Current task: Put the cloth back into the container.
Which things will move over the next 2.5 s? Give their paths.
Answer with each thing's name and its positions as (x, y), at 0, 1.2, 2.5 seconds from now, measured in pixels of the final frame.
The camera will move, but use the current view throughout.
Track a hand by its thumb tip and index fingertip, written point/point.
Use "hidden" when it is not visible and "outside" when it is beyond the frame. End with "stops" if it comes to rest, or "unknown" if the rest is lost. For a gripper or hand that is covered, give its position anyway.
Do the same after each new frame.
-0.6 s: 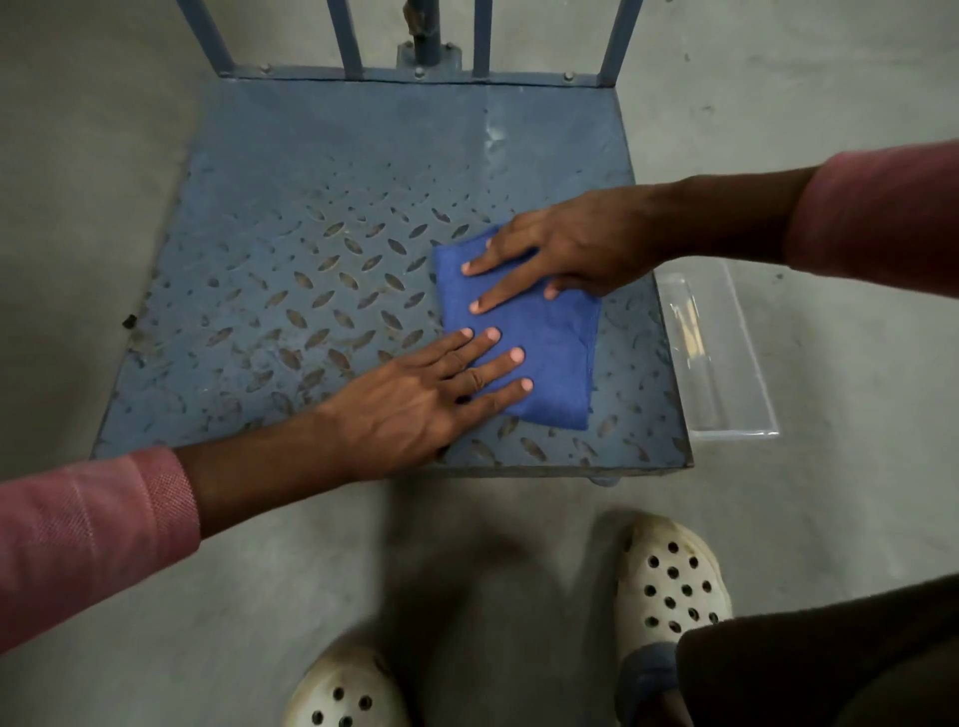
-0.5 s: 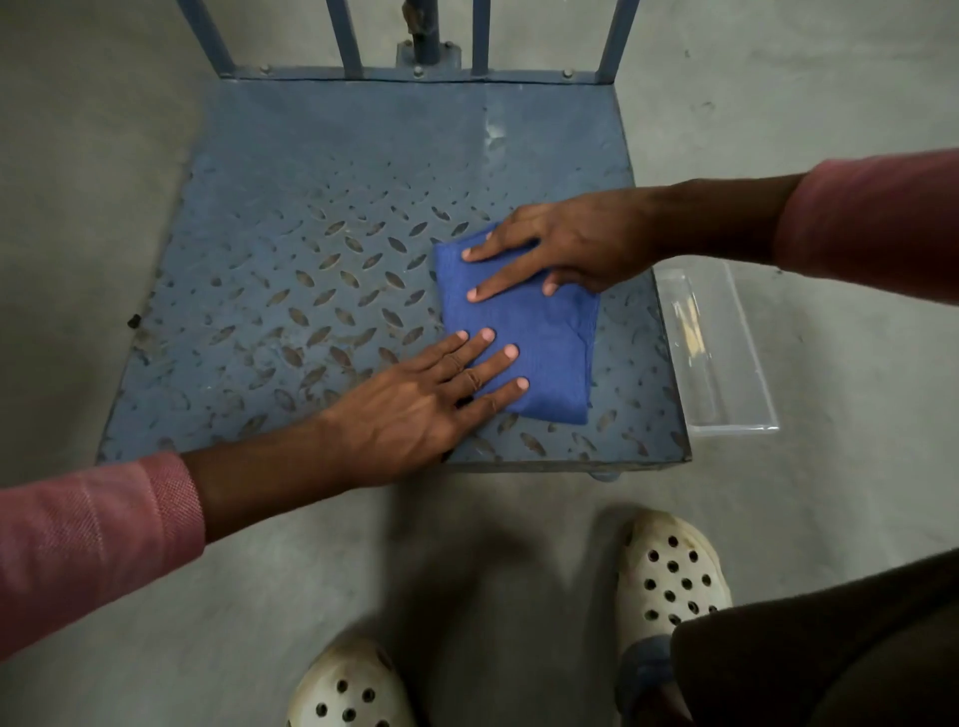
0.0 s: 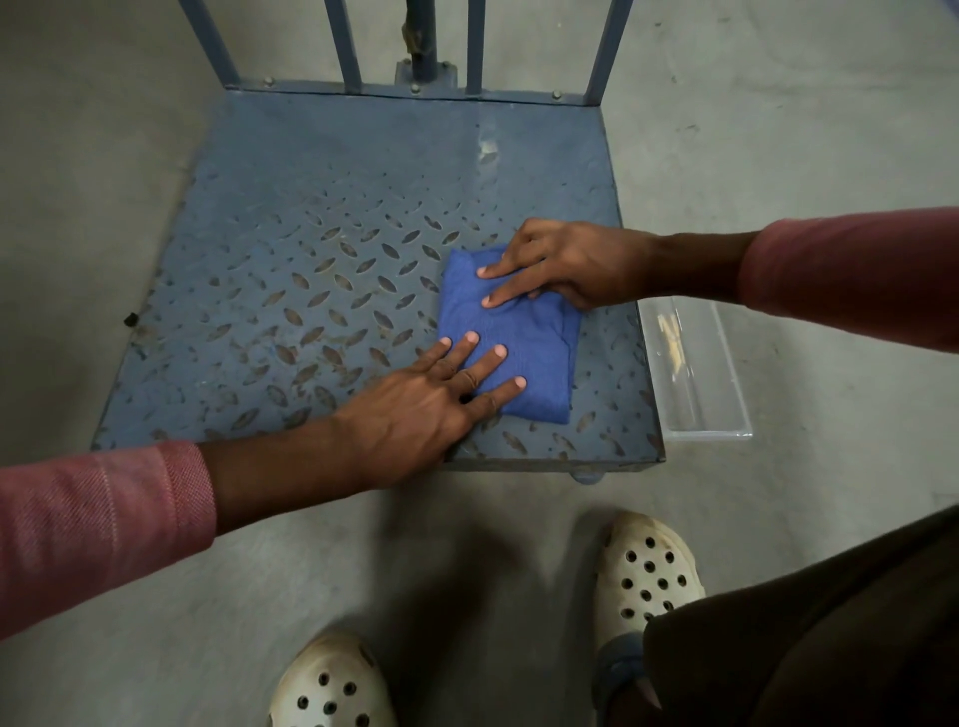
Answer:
folded blue cloth: (511, 336) (707, 320) (677, 354)
left hand: (451, 413)/(517, 370) (719, 400)/(732, 354) (739, 417)/(677, 373)
right hand: (518, 288)/(484, 294) (733, 274)/(691, 285) (684, 331)/(657, 335)

